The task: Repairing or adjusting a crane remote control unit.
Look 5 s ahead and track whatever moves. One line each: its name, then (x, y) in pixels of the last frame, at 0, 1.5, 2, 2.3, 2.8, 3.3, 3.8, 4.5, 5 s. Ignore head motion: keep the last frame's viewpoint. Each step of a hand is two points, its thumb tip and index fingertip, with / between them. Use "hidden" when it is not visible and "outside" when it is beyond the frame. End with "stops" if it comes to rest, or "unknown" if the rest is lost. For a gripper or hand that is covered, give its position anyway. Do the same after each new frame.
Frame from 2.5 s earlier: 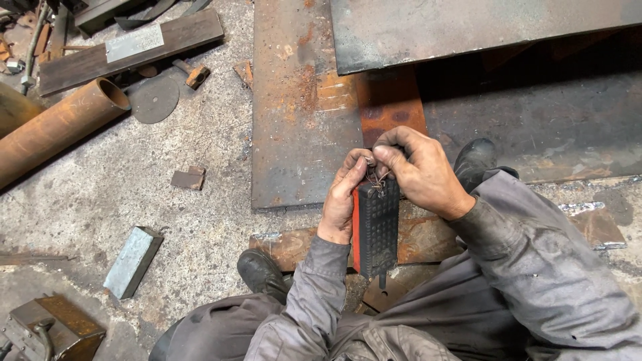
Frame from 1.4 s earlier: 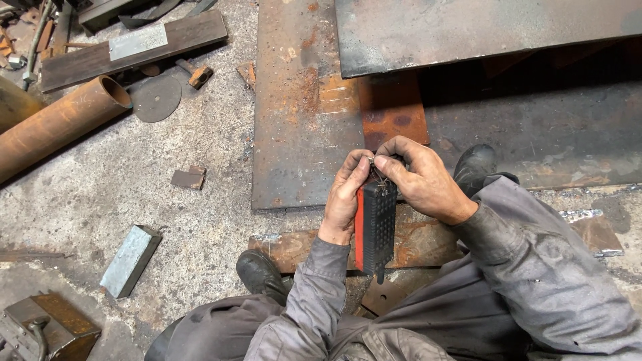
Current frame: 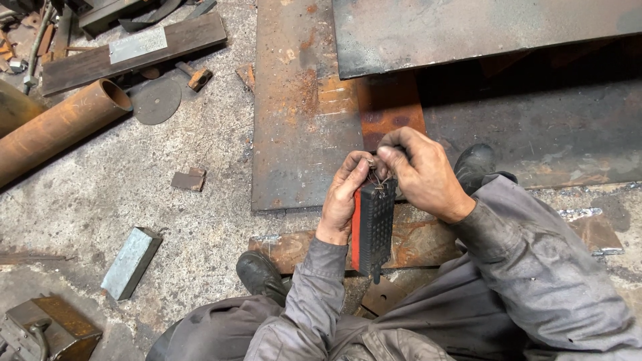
right hand: (384, 149)/(383, 150) (382, 150)/(380, 156) (371, 162)/(372, 152) (378, 157)/(377, 153) (378, 154)/(376, 156) (378, 154)/(379, 159) (382, 148)/(378, 157) (377, 153)/(379, 153) (377, 151)/(382, 155)

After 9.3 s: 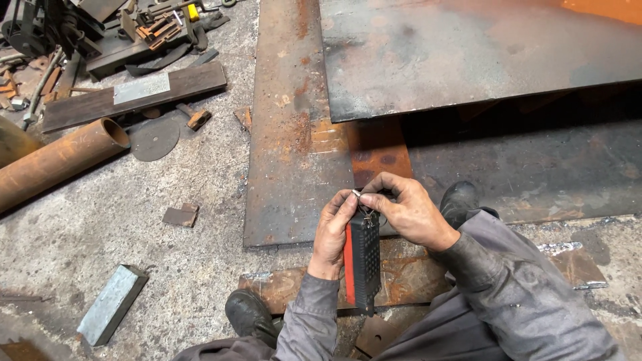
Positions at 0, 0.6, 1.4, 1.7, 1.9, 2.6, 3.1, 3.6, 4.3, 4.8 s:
right hand: (365, 198)/(365, 198) (365, 199)/(364, 196) (365, 199)/(364, 193) (365, 195)/(364, 193) (368, 190)/(367, 188) (365, 195)/(368, 191) (371, 191)/(368, 191) (368, 193)/(370, 192) (370, 204)/(375, 195) (374, 184)/(380, 185)

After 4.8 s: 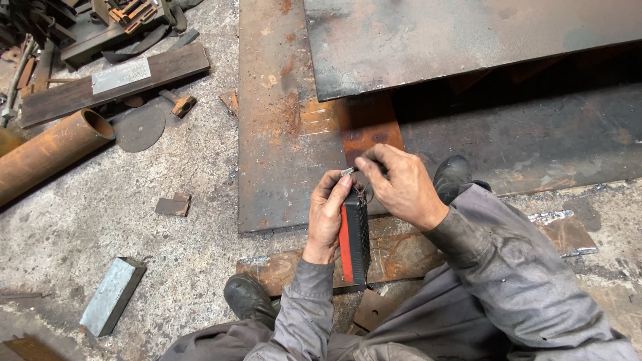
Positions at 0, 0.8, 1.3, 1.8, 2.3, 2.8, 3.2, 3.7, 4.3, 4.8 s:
right hand: (361, 161)/(367, 162) (353, 171)/(361, 174) (353, 168)/(360, 172) (360, 166)/(361, 160) (352, 174)/(353, 173) (353, 167)/(355, 173) (351, 172)/(355, 171) (356, 162)/(353, 171) (354, 171)/(356, 172) (356, 169)/(364, 174)

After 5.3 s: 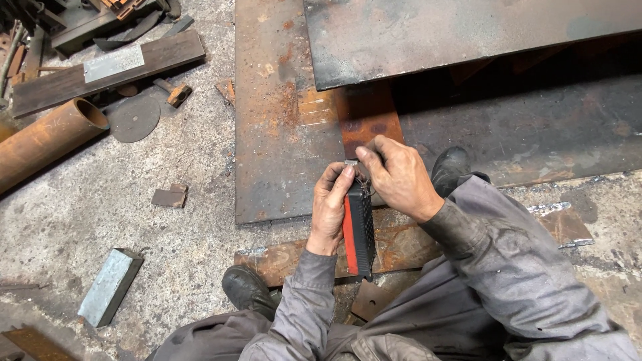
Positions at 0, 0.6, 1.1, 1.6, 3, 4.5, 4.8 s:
black and red crane remote control with wire loop: (359, 229) (359, 231) (360, 231) (357, 230) (351, 227) (345, 213) (340, 190)
right hand: (362, 149)/(369, 157) (355, 161)/(357, 160) (358, 158)/(358, 161) (358, 156)/(358, 154) (352, 169)/(353, 163) (362, 159)/(362, 152) (358, 168)/(358, 163)

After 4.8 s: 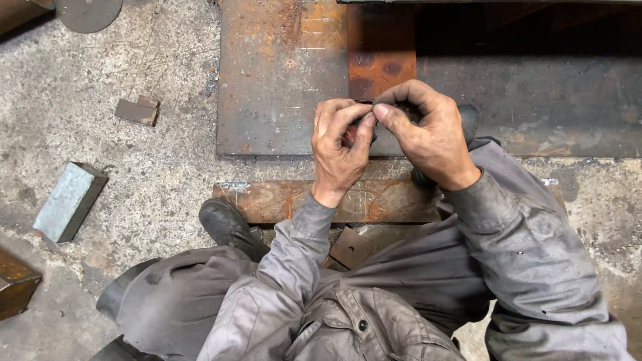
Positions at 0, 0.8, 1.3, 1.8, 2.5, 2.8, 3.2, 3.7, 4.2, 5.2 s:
black and red crane remote control with wire loop: (353, 135) (363, 176) (360, 160) (358, 141) (361, 145) (357, 143) (362, 175) (367, 184) (366, 181) (372, 183)
left hand: (374, 116)/(367, 107) (376, 121)/(380, 117) (372, 115)/(368, 108) (378, 117)/(370, 108) (385, 126)/(378, 118) (374, 121)/(370, 113) (354, 116)/(356, 107) (372, 122)/(379, 118) (356, 114)/(364, 107) (357, 124)/(369, 116)
right hand: (381, 110)/(381, 104) (391, 100)/(386, 109) (386, 111)/(382, 102) (386, 109)/(385, 103) (393, 112)/(393, 116) (420, 84)/(414, 103) (382, 114)/(381, 102) (389, 109)/(385, 107) (391, 111)/(391, 103) (382, 114)/(381, 109)

